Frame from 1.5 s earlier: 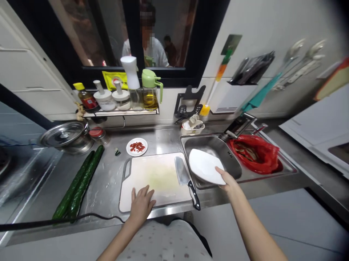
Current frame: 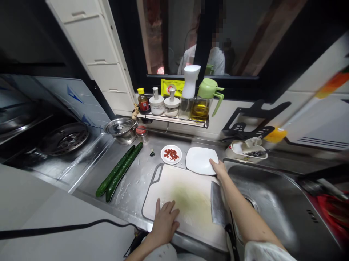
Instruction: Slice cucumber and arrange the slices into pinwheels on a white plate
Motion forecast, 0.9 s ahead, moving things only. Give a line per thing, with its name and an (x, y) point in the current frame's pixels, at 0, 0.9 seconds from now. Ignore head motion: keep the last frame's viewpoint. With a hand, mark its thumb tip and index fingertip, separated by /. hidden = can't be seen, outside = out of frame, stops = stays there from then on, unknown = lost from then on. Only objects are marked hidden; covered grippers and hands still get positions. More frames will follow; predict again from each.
right hand: (209, 159)/(211, 159) (206, 161)/(216, 165)

